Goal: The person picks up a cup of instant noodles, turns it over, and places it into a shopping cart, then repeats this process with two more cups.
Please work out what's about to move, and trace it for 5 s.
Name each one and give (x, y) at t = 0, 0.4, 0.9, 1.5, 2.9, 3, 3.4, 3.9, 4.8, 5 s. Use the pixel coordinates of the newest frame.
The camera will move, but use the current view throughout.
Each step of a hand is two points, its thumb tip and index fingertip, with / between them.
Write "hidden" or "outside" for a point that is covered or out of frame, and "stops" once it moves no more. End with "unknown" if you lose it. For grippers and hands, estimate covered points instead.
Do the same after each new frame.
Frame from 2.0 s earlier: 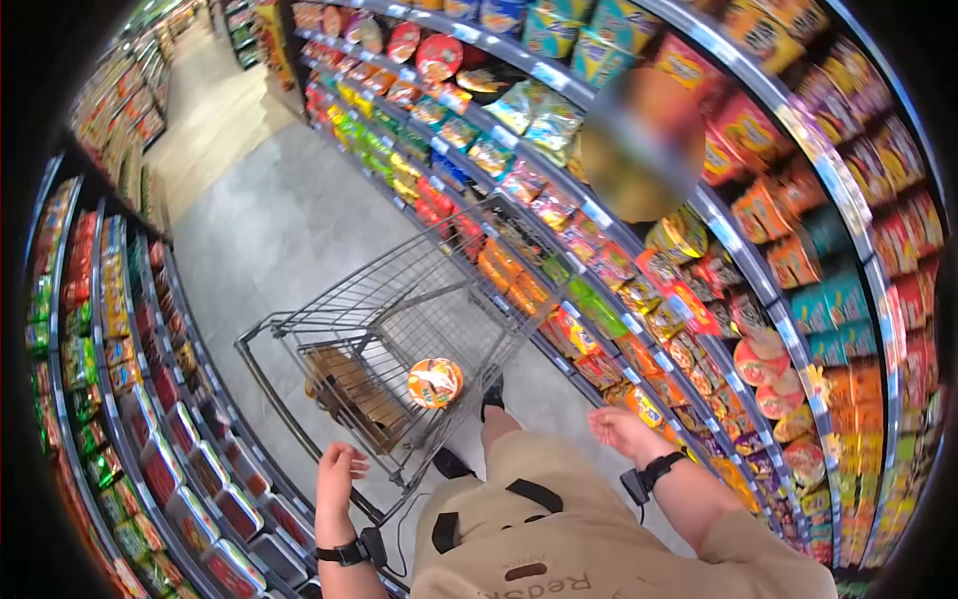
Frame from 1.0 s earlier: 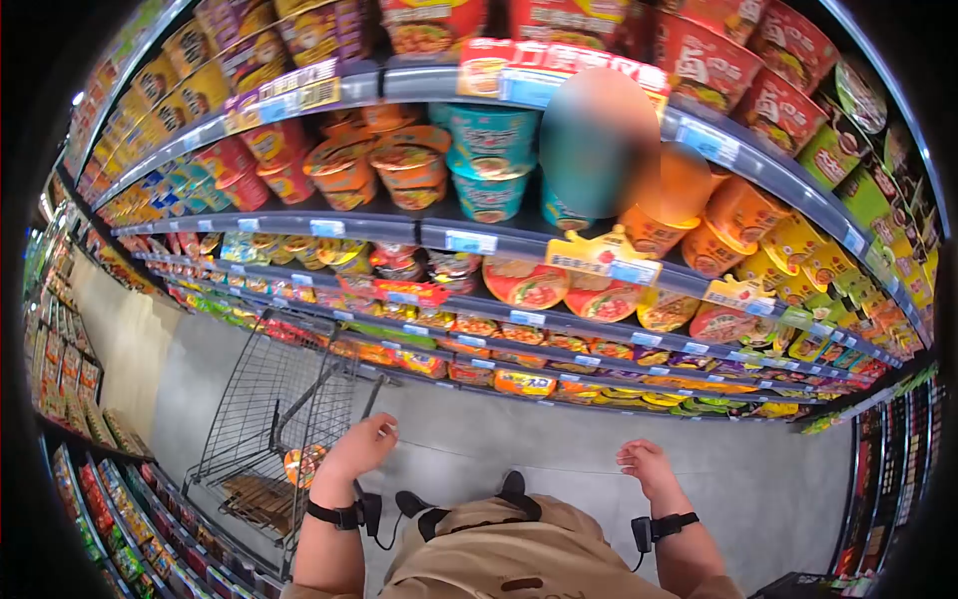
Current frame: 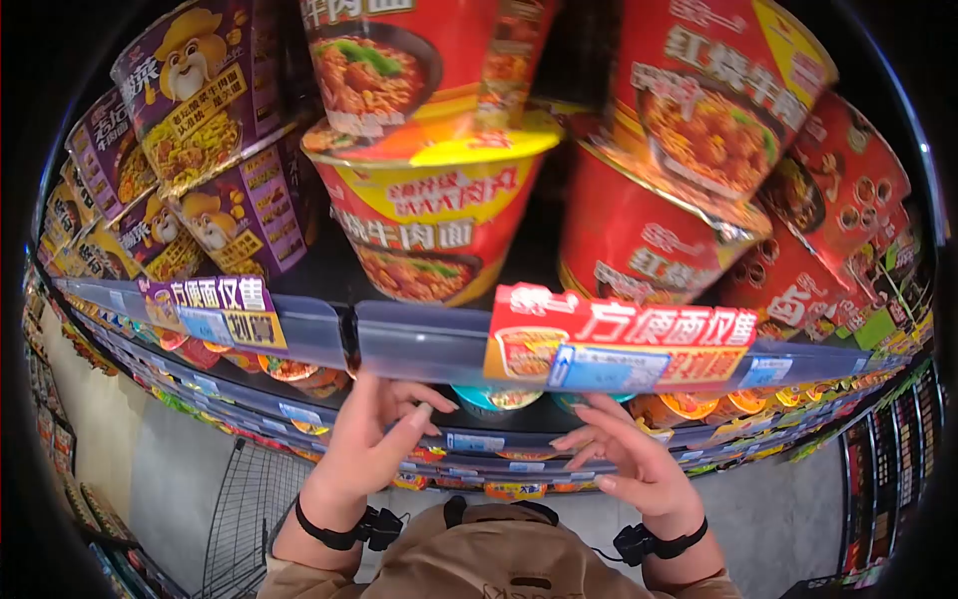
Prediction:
teal instant noodle cup: (494, 397) (491, 401) (545, 456) outside outside outside outside stops
left hand: (425, 412)/(410, 344) (467, 416)/(466, 382) (516, 540)/(472, 457) outside outside outside outside outside outside outside
right hand: (595, 484)/(578, 409) (572, 463)/(553, 390) (647, 504)/(606, 472) outside outside outside (288, 588)/(294, 583) (291, 587)/(298, 584) outside outside

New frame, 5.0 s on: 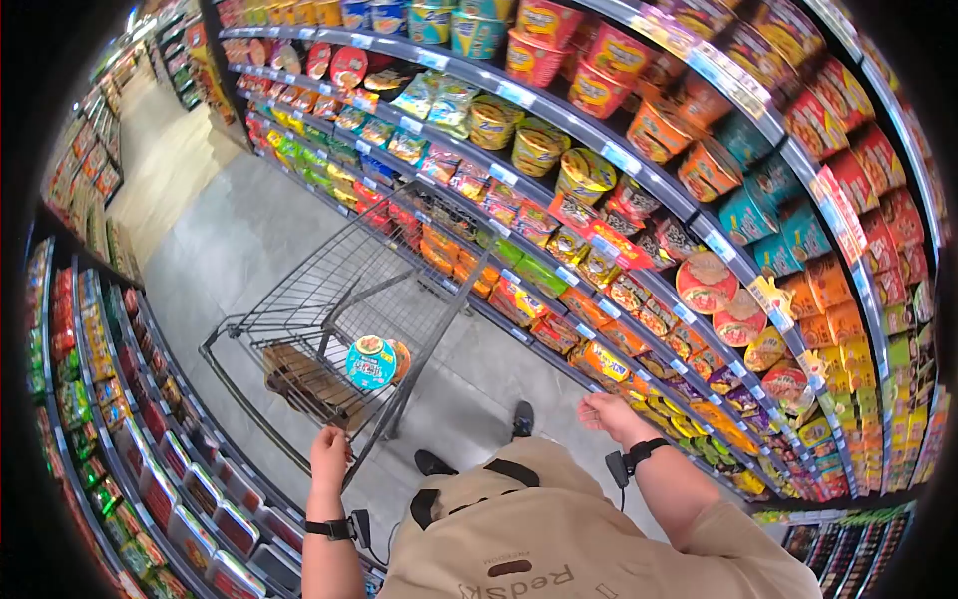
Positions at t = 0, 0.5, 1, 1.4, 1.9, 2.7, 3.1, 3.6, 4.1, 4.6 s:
teal instant noodle cup: (747, 217) (747, 217) (747, 217) (747, 217) (750, 242) (754, 287) (733, 319) (626, 346) (424, 417) (390, 374)
left hand: (341, 434)/(345, 438) (489, 340)/(492, 346) (662, 270)/(661, 278) (741, 206)/(734, 225) (748, 208)/(746, 216) (756, 304)/(746, 303) (728, 318)/(715, 322) (609, 359)/(587, 376) (392, 453)/(374, 464) (362, 403)/(350, 417)
right hand: (585, 398)/(580, 404) (679, 395)/(672, 404) (748, 358)/(742, 368) (777, 275)/(771, 288) (767, 247)/(762, 253) (775, 304)/(772, 312) (757, 330)/(754, 344) (664, 329)/(668, 363) (454, 382)/(498, 404) (415, 345)/(452, 356)

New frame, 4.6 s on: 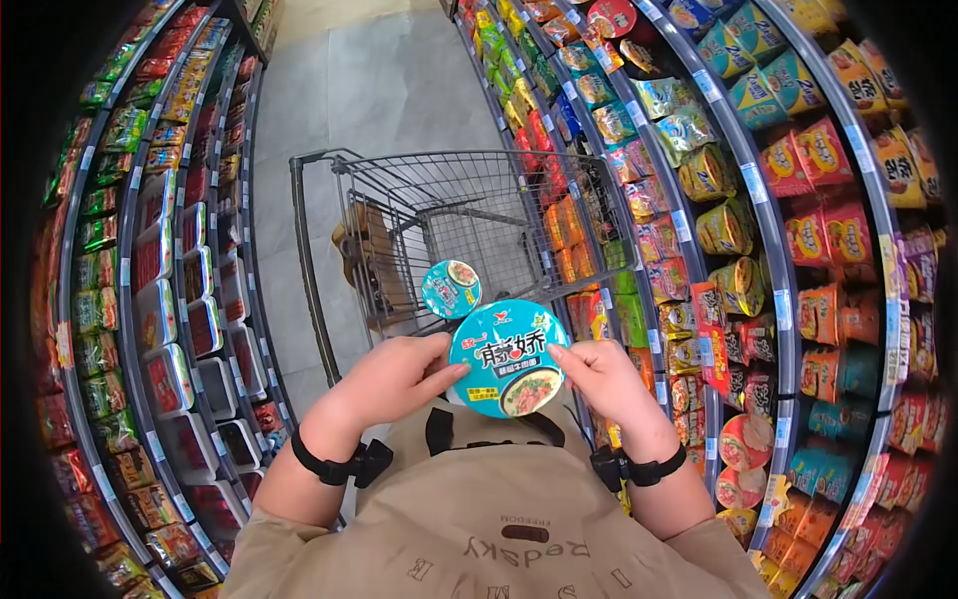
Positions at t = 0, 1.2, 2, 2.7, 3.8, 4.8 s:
teal instant noodle cup: (507, 358) (504, 281) stops
orange instant noodle cup: (820, 373) (820, 373) (820, 373) (820, 373) (820, 373) (824, 395)
left hand: (465, 372)/(438, 372) (516, 286)/(523, 295) (428, 260)/(436, 255) (457, 315)/(465, 311) (766, 402)/(767, 400) (802, 397)/(827, 369)
right hand: (553, 352)/(571, 383) (512, 268)/(517, 264) (577, 249)/(566, 257) (608, 462)/(600, 461) (714, 522)/(711, 516) (818, 457)/(828, 431)

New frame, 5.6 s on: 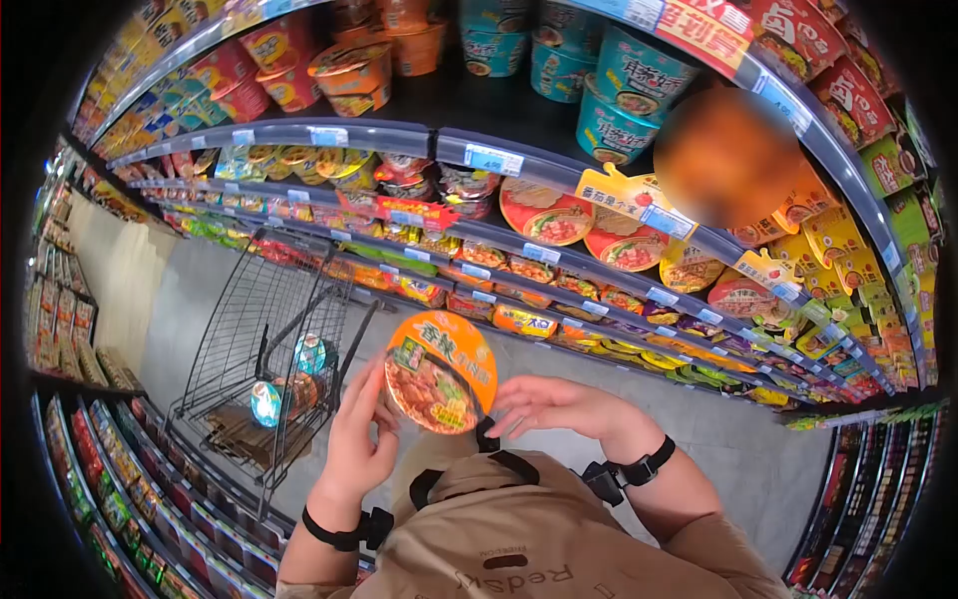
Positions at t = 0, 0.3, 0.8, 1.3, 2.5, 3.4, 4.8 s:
orange instant noodle cup: (440, 373) (382, 453) (253, 508) (218, 466) (295, 350) stops
left hand: (381, 426)/(380, 359) (352, 482)/(340, 434) (238, 533)/(216, 498) (209, 503)/(192, 470) (286, 356)/(284, 366) (219, 389)/(221, 385) (268, 343)/(270, 333)
right hand: (526, 418)/(490, 394) (441, 468)/(443, 494) (271, 510)/(295, 528) (222, 453)/(230, 456) (290, 339)/(302, 340) (277, 311)/(283, 314) (531, 335)/(541, 335)

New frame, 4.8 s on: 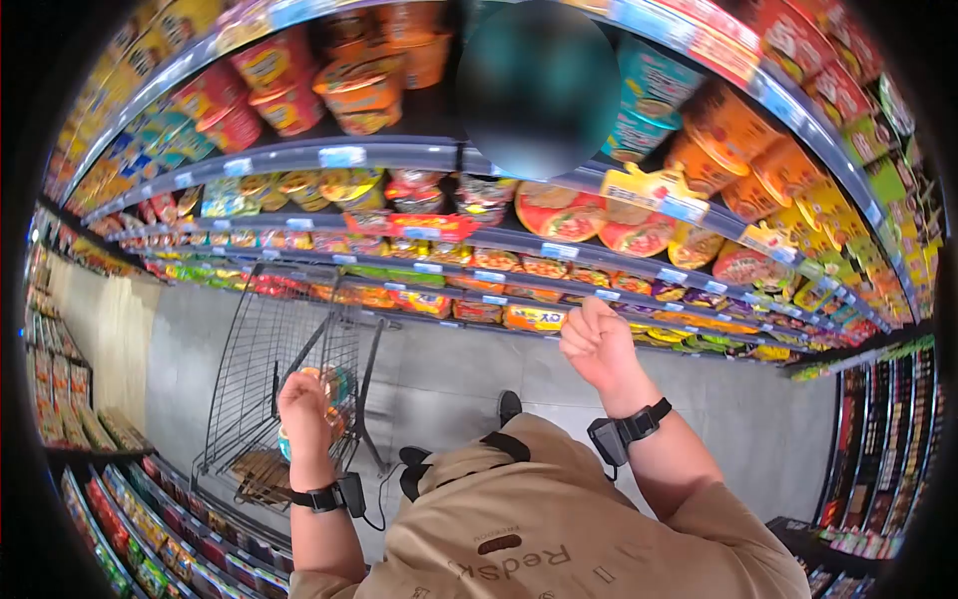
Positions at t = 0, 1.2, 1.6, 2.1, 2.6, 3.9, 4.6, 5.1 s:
orange instant noodle cup: (361, 94) (361, 94) (361, 94) (361, 94) hidden (505, 281) (468, 363) (307, 480)
left hand: (311, 383)/(311, 372) (336, 266)/(344, 268) (304, 157)/(296, 165) (289, 131)/(289, 134) (329, 134)/(334, 114) (490, 346)/(455, 274) (450, 426)/(412, 360) (316, 520)/(279, 489)
right hand: (591, 330)/(599, 329) (594, 194)/(603, 205) (498, 140)/(499, 134) (426, 86)/(427, 103) (395, 110)/(394, 109) (573, 323)/(547, 266) (554, 387)/(508, 332) (361, 484)/(317, 453)

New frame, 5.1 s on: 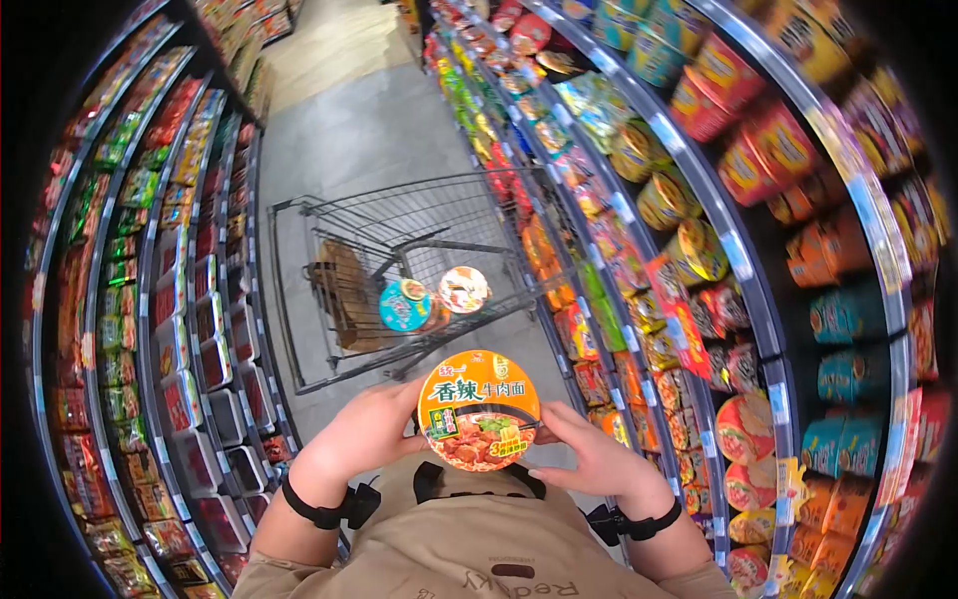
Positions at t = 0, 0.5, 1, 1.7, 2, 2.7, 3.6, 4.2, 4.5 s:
teal instant noodle cup: (404, 305) (404, 305) (404, 305) (404, 305) (414, 320) (404, 293) (699, 403) (800, 425) (814, 398)
orange instant noodle cup: (479, 410) (370, 313) (448, 260) (465, 276) (465, 276) (465, 276) (465, 276) (465, 276) hidden
left hand: (436, 440)/(438, 381) (338, 354)/(339, 285) (415, 270)/(420, 248) (418, 276)/(420, 270) (395, 309)/(387, 293) (348, 315)/(354, 260) (717, 438)/(731, 348) (826, 428)/(823, 384) (818, 402)/(840, 350)
right hand: (535, 474)/(526, 411) (412, 363)/(413, 309) (478, 266)/(481, 259) (494, 270)/(494, 277) (435, 304)/(438, 311) (434, 282)/(434, 295) (709, 457)/(713, 426) (813, 472)/(817, 439) (836, 434)/(837, 416)

